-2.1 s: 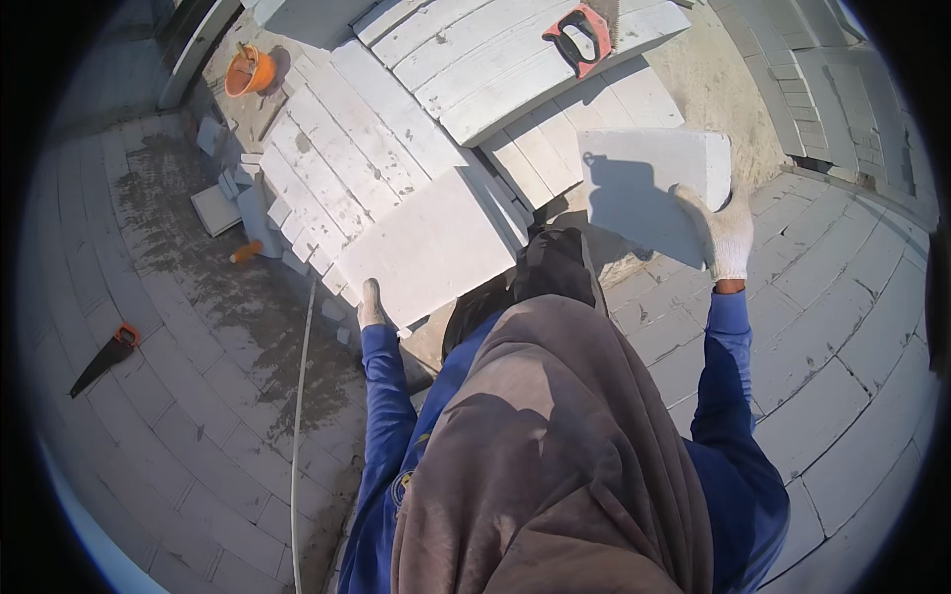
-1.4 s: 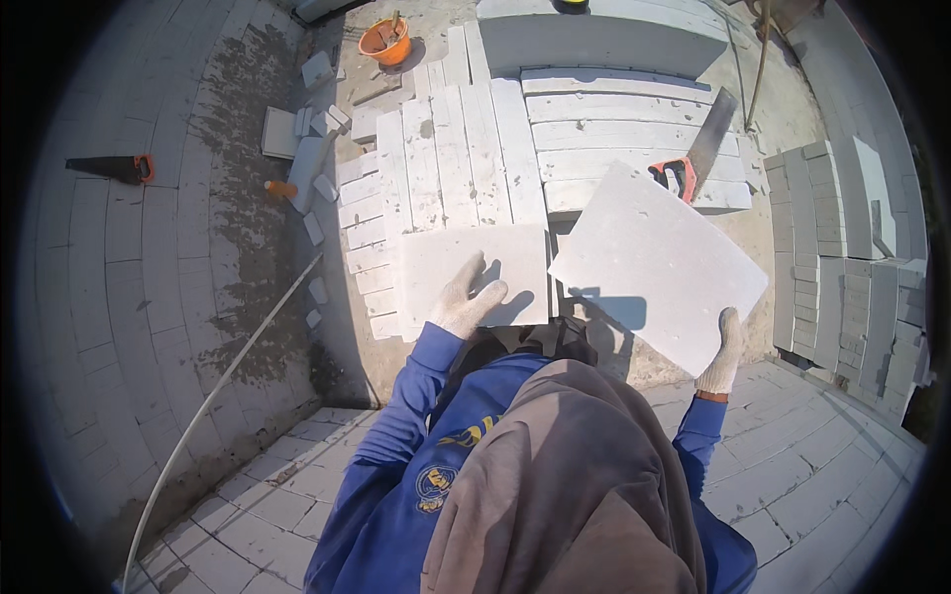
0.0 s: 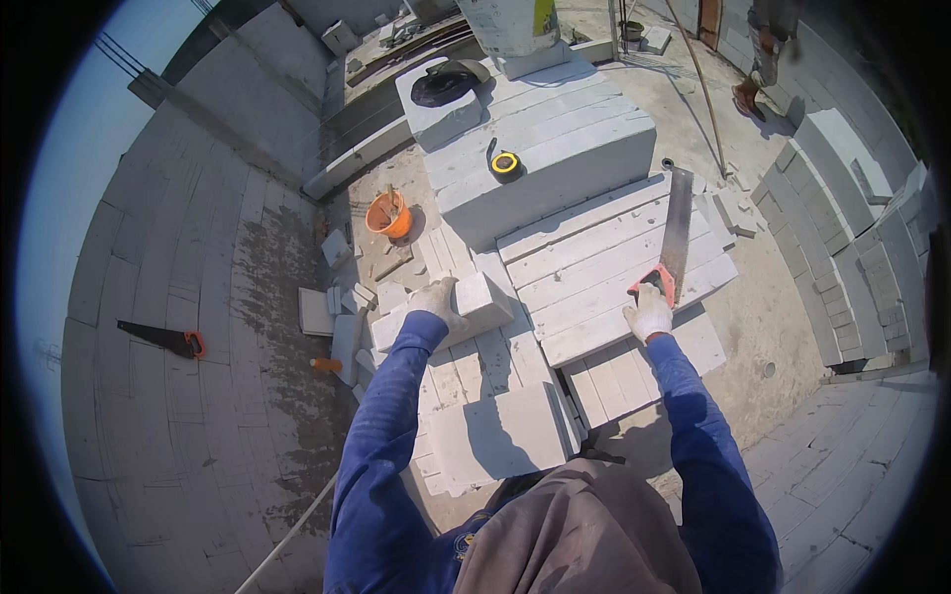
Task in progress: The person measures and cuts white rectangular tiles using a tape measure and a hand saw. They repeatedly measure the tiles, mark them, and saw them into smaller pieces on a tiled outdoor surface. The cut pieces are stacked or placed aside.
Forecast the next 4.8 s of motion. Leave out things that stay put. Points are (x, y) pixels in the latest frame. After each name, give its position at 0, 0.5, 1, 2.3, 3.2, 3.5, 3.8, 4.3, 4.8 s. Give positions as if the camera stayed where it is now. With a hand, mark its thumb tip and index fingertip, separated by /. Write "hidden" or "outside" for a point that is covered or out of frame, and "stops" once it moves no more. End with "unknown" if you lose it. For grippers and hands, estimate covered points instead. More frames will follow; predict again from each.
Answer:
short white cut block: (498, 434) (498, 434) (498, 434) (529, 415) stops
hand saw with red handle: (673, 242) (687, 268) (597, 460) (631, 446) (620, 457) (616, 455) (618, 455) (638, 440) (629, 452)
left hand: (463, 324)/(452, 283) (473, 318)/(453, 262) (436, 398)/(405, 391) (535, 370)/(512, 370) (532, 369)/(506, 369) stops
right hand: (628, 310)/(641, 289) (665, 319)/(675, 313) (608, 512)/(601, 516) (602, 519)/(604, 524) (592, 516)/(592, 512) (591, 506)/(588, 503) (592, 516)/(596, 513) (607, 514)/(608, 511) (604, 514)/(604, 511)

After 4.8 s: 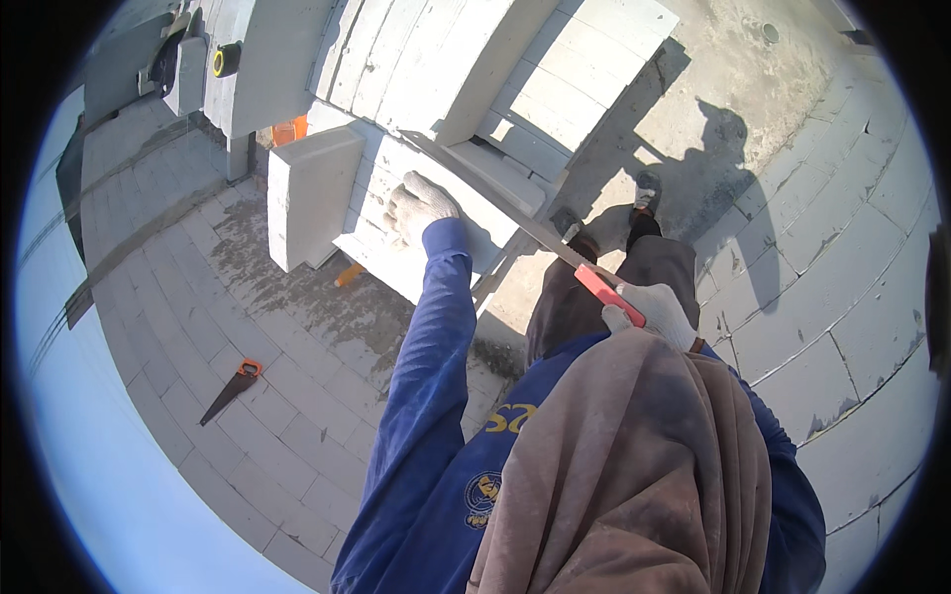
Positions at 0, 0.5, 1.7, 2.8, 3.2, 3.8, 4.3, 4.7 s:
short white cut block: (447, 221) (445, 220) (445, 222) (447, 221) (447, 221) (446, 219) (435, 234) (426, 249)
hand saw with red handle: (526, 224) (507, 186) (506, 212) (496, 200) (490, 191) (505, 205) (499, 177) (503, 163)
right hand: (597, 299)/(604, 289) (597, 270)/(609, 264) (575, 272)/(591, 270) (579, 285)/(594, 278) (587, 283)/(597, 276) (579, 277)/(593, 272) (581, 241)/(586, 237) (593, 234)/(601, 234)

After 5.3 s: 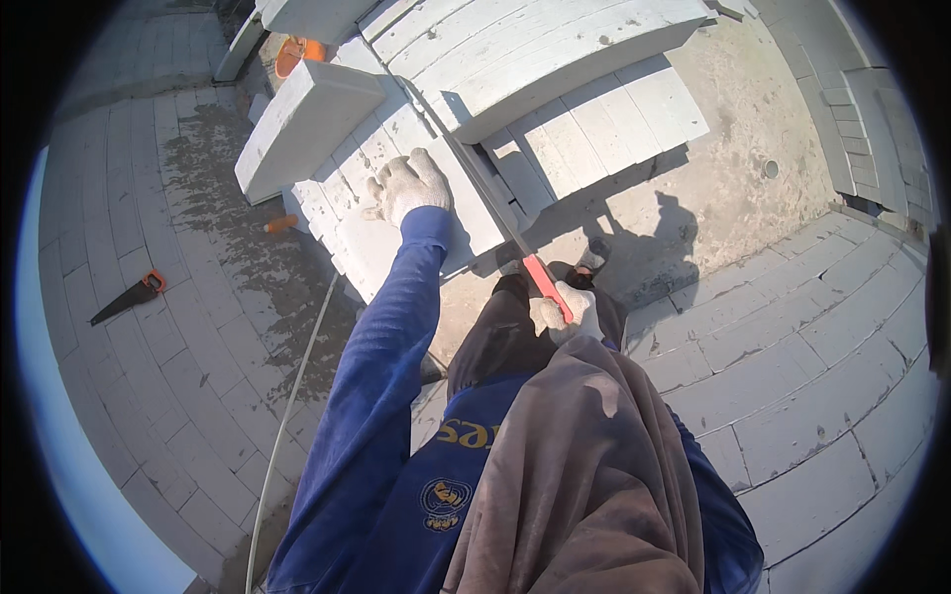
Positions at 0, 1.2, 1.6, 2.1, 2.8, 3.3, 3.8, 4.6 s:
short white cut block: (425, 220) (362, 162) (378, 155) (379, 161) (380, 160) (366, 166) (312, 139) (316, 151)
hand saw with red handle: (490, 200) (429, 75) (471, 202) (420, 167) (467, 182) (533, 156) (652, 269) (700, 225)
left hand: (419, 154)/(403, 162) (393, 206)/(330, 137) (384, 179)/(335, 130) (379, 184)/(334, 135) (383, 182)/(337, 135) (372, 188)/(345, 127) (313, 168)/(287, 117) (410, 202)/(384, 169)
right hand: (548, 276)/(545, 283) (427, 175)/(445, 157) (482, 299)/(495, 297) (450, 284)/(471, 290) (487, 257)/(501, 268) (577, 266)/(579, 271) (631, 350)/(617, 355) (666, 301)/(653, 307)

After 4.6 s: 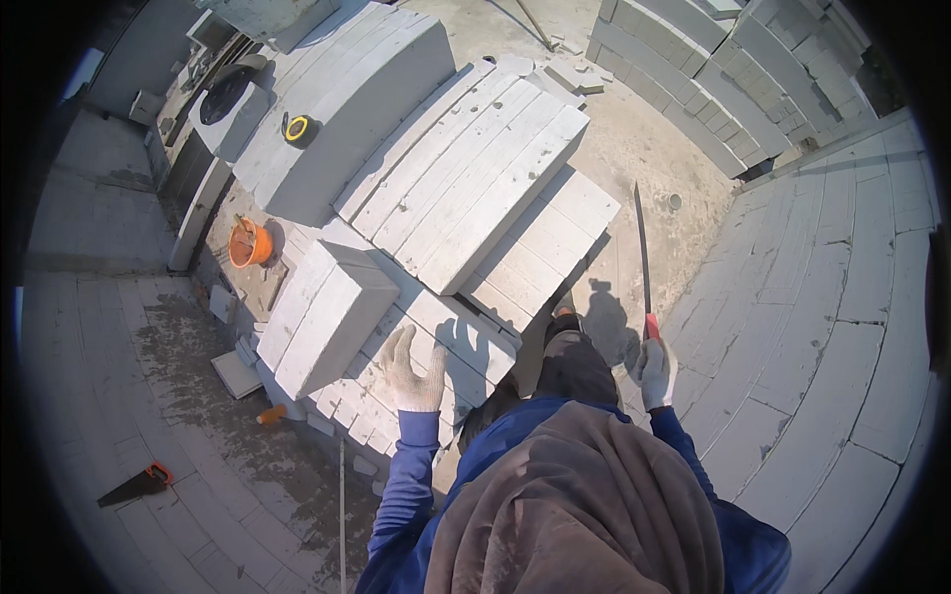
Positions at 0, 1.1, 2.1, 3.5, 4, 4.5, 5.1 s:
hand saw with red handle: (648, 275) (463, 125) stops
long white block: (514, 199) (506, 210) (576, 246) (428, 374) (437, 371) (438, 370) (546, 296)
left hand: (435, 351)/(407, 328) (435, 302)/(451, 306) (505, 326)/(503, 325) (373, 471)/(385, 454) (372, 477)/(388, 478) (339, 441)/(351, 438) (443, 370)/(430, 360)
right hand: (650, 341)/(643, 351) (561, 131)/(576, 108) (673, 164)/(665, 172) (522, 304)/(527, 277) (528, 301)/(527, 284) (495, 293)/(513, 271) (655, 210)/(653, 218)

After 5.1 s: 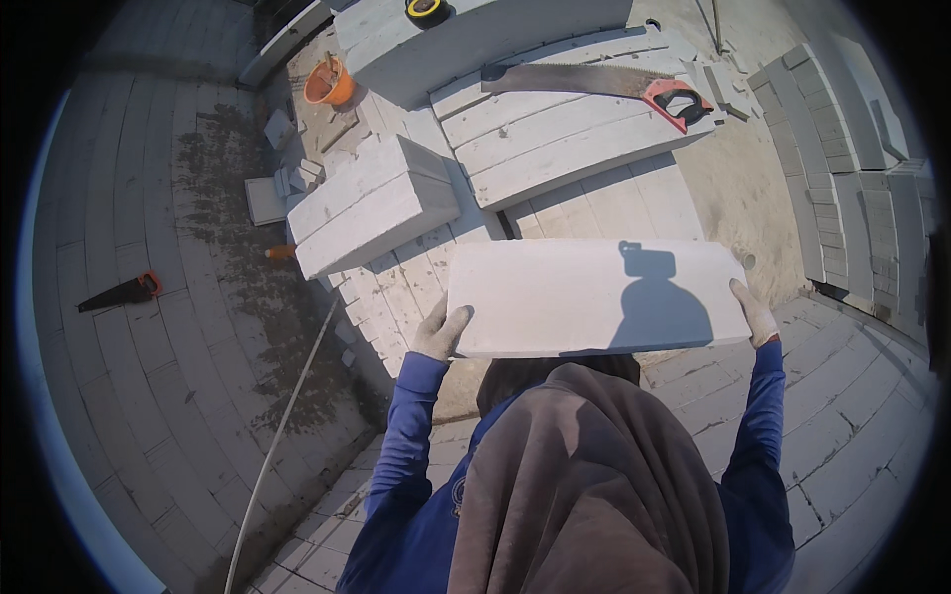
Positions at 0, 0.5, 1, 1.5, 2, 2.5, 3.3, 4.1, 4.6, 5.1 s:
long white block: (594, 297) (659, 267) (656, 243) (671, 230) (672, 234) (674, 235) (672, 234) (595, 155) (578, 166) (578, 166)
long white block: (587, 160) (587, 160) (587, 160) (587, 160) (599, 172) (621, 151) (606, 162) (454, 397) (448, 321) (445, 303)
left hand: (463, 313)/(456, 291) (558, 265)/(546, 269) (546, 244)/(531, 244) (590, 187)/(573, 131) (585, 197)/(580, 155) (583, 180)/(574, 134) (519, 258)/(500, 153) (445, 468)/(406, 423) (426, 365)/(408, 311) (461, 352)/(446, 316)
right hand: (734, 280)/(726, 281) (759, 227)/(757, 230) (753, 207)/(760, 214) (692, 197)/(714, 173) (679, 229)/(718, 248) (665, 244)/(664, 219) (658, 243)/(651, 235) (606, 177)/(597, 135) (606, 223)/(597, 224) (600, 255)/(591, 217)

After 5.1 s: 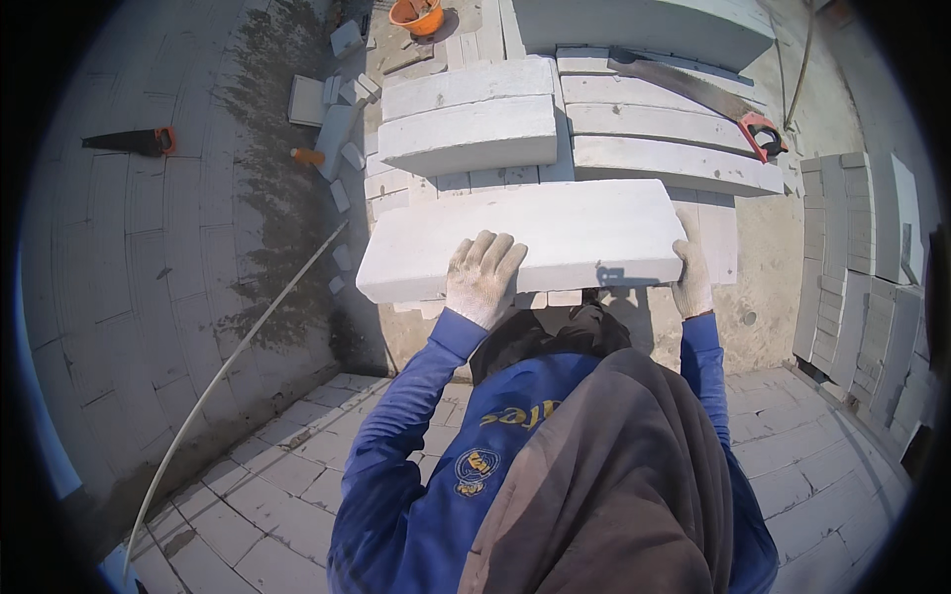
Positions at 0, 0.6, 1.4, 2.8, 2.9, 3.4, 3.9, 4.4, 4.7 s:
long white block: (523, 238) (527, 260) (525, 244) stops
yellow and black tape measure: hidden hidden outside (448, 318) (448, 314) (403, 280) (386, 250) (393, 225) (400, 223)
left hand: (510, 296)/(515, 251) (415, 268)/(415, 268) (426, 269)/(419, 263) (464, 337)/(468, 309) (461, 332)/(466, 307) (421, 286)/(419, 273) (396, 247)/(395, 247) (406, 223)/(411, 224) (412, 225)/(415, 224)
right hand: (678, 245)/(673, 212) (678, 264)/(681, 253) outside (453, 332)/(455, 308) (461, 326)/(462, 302) (487, 296)/(495, 279) (565, 223)/(572, 214) (552, 214)/(555, 200) (556, 215)/(557, 204)

